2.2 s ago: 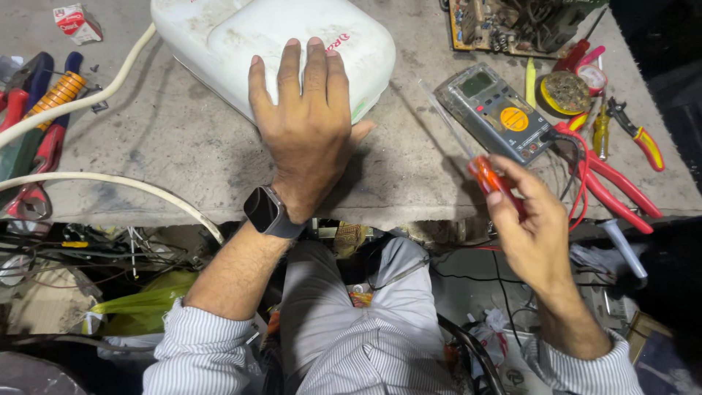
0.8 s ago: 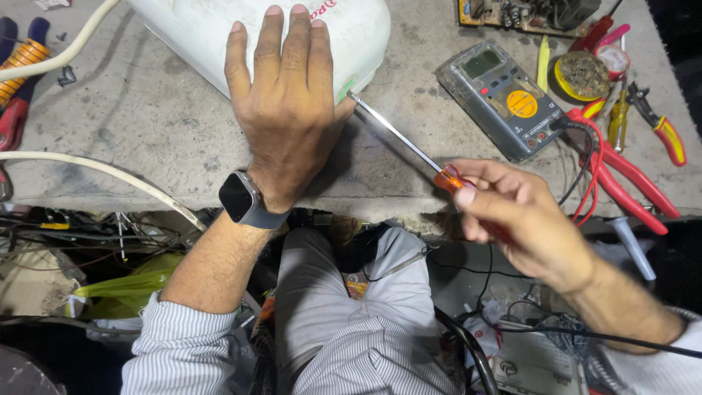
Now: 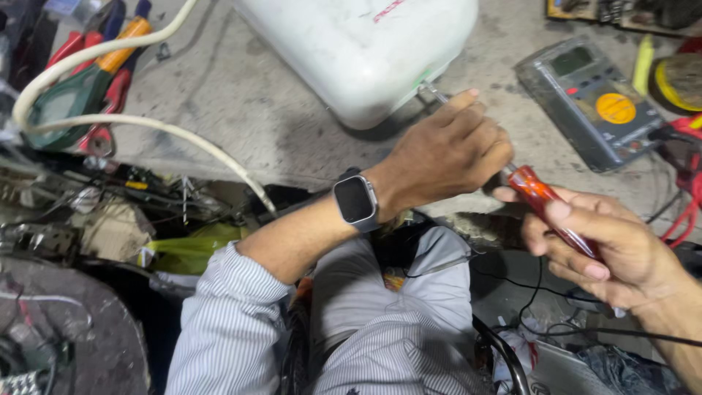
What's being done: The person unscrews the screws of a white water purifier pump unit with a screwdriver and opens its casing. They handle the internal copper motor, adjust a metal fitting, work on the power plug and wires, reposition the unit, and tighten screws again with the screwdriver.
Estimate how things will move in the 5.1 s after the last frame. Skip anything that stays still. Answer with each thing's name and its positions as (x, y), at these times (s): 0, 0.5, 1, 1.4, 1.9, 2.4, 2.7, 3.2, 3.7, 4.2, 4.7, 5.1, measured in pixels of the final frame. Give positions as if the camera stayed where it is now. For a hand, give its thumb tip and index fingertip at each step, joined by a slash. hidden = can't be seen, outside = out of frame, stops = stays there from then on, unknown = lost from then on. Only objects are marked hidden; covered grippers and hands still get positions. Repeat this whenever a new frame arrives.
red-handled screwdriver: (513, 173) (528, 152) (526, 164) (532, 163) (542, 160) (563, 147) (562, 142) (556, 147) (553, 153) (562, 149) (554, 153) (556, 149)
left hand: (495, 151)/(492, 145) (496, 132)/(496, 122) (497, 127)/(493, 120) (496, 133)/(497, 122) (514, 127)/(511, 117) (526, 125)/(528, 104) (526, 120)/(523, 104) (519, 114)/(515, 105) (512, 115)/(509, 105) (508, 111)/(506, 100) (510, 110)/(506, 95) (517, 115)/(515, 95)
right hand: (541, 210)/(529, 188) (553, 196)/(553, 169) (563, 201)/(530, 177) (586, 176)/(531, 181) (584, 184)/(547, 178) (583, 185)/(602, 144) (582, 179)/(591, 138) (578, 186)/(572, 153) (565, 196)/(549, 171) (573, 185)/(580, 149) (574, 192)/(545, 175) (577, 195)/(576, 151)

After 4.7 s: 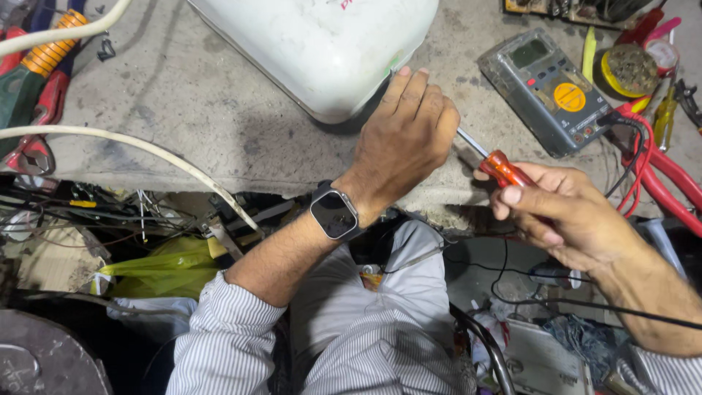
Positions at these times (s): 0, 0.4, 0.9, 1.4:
left hand: (445, 116)/(440, 101) (451, 121)/(448, 101) (462, 132)/(458, 120) (449, 124)/(437, 121)
right hand: (506, 194)/(483, 178) (511, 196)/(509, 154) (514, 199)/(518, 157) (493, 199)/(501, 153)

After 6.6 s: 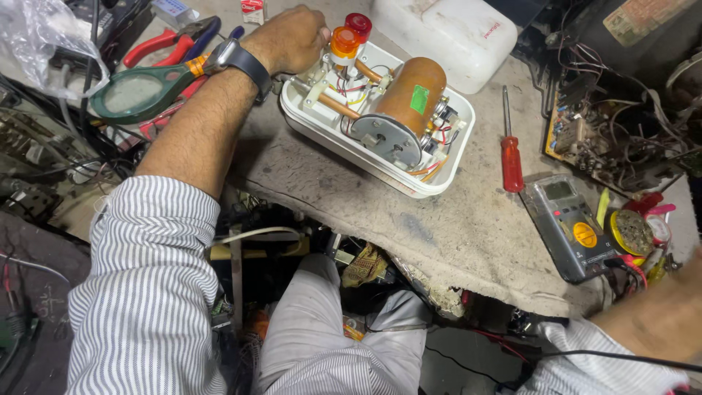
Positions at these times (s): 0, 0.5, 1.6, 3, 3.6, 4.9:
white unit base with copper cylinder: (380, 118) (383, 120) (365, 145) (366, 150) (364, 149) (367, 130)
left hand: (338, 25)/(328, 28) (314, 67)/(304, 48) (277, 182)/(264, 169) (271, 182)/(268, 190) (253, 186)/(255, 196) (234, 97)/(205, 92)
right hand: (681, 158)/(688, 139) (417, 278)/(450, 245) (415, 213)/(453, 163) (417, 226)/(434, 193) (413, 225)/(427, 192) (431, 216)/(451, 202)

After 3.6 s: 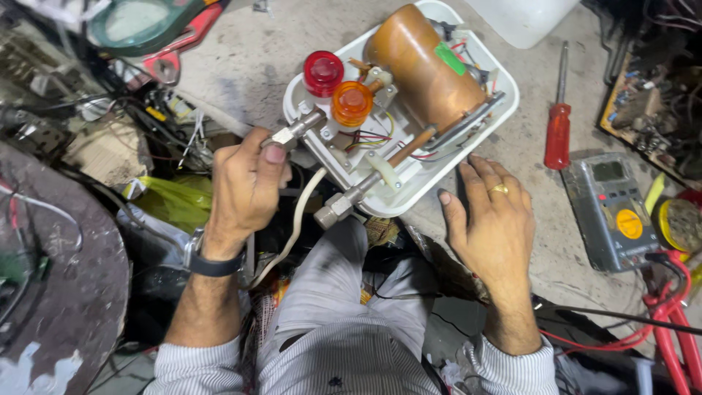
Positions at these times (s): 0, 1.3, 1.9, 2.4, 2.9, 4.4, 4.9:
white unit base with copper cylinder: (401, 108) (414, 81) (415, 96) stops
white test cable with two black leads: hidden hidden hidden (137, 224) hidden (303, 259) (321, 241)
left hand: (280, 141)/(281, 151) (263, 36)/(230, 29) (324, 266)/(325, 262) (162, 215)/(147, 219) (207, 237)/(206, 239) (295, 224)/(305, 234) (323, 248)/(334, 250)
right hand: (445, 196)/(465, 162) (466, 188)/(491, 175) (465, 188)/(479, 176) unknown

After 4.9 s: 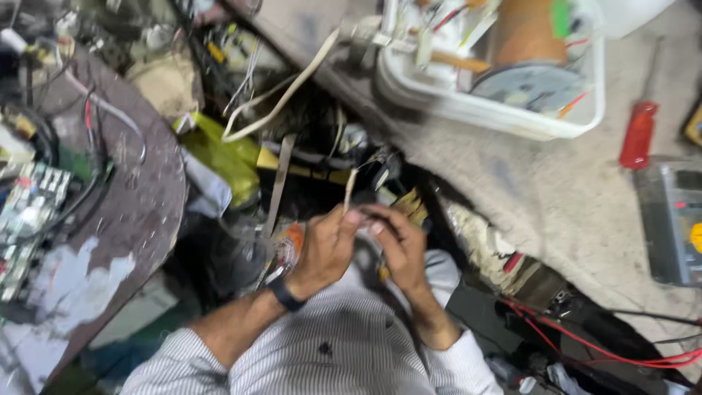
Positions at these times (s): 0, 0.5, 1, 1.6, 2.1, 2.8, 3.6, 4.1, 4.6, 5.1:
white test cable with two black leads: (349, 208) (393, 213) (442, 179) (496, 156) (461, 177) (464, 164) (459, 169) (456, 166) (483, 158) (493, 147)
left hand: (351, 214)/(359, 220) (386, 240)/(383, 243) (435, 191)/(441, 178) (489, 169)/(486, 147) (458, 200)/(449, 173) (146, 70)/(95, 41) (161, 62)/(107, 25) (411, 190)/(404, 163) (487, 160)/(486, 149) (510, 144)/(504, 137)
right hand: (374, 225)/(364, 209) (421, 194)/(422, 181) (521, 187)/(544, 184) (547, 169)/(543, 165) (539, 173)/(547, 167) (541, 158)/(556, 151) (536, 164)/(550, 161) (536, 160)/(556, 152) (550, 153)/(568, 142) (562, 145)/(577, 131)

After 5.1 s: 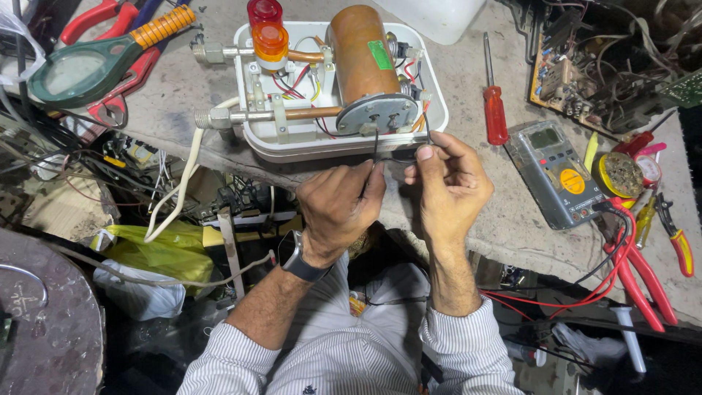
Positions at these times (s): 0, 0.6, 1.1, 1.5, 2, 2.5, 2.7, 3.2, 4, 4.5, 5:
white test cable with two black leads: (371, 173) (373, 175) (376, 175) (373, 172) (370, 171) (368, 172) (369, 173) (370, 171) (372, 170) (387, 230) (369, 291)
left hand: (380, 168)/(370, 165) (380, 167)/(372, 167) (382, 168)/(373, 167) (380, 169)/(371, 169) (376, 173)/(367, 169) (374, 174)/(366, 169) (374, 173)/(366, 170) (377, 168)/(367, 168) (379, 168)/(370, 167) (387, 228)/(381, 224) (365, 275)/(355, 273)
right hand: (426, 152)/(434, 136) (420, 162)/(424, 144) (422, 160)/(427, 141) (419, 163)/(424, 144) (415, 166)/(419, 147) (411, 167)/(417, 149) (411, 168)/(416, 149) (414, 162)/(417, 144) (417, 161)/(420, 142) (411, 237)/(446, 210) (378, 294)/(367, 303)

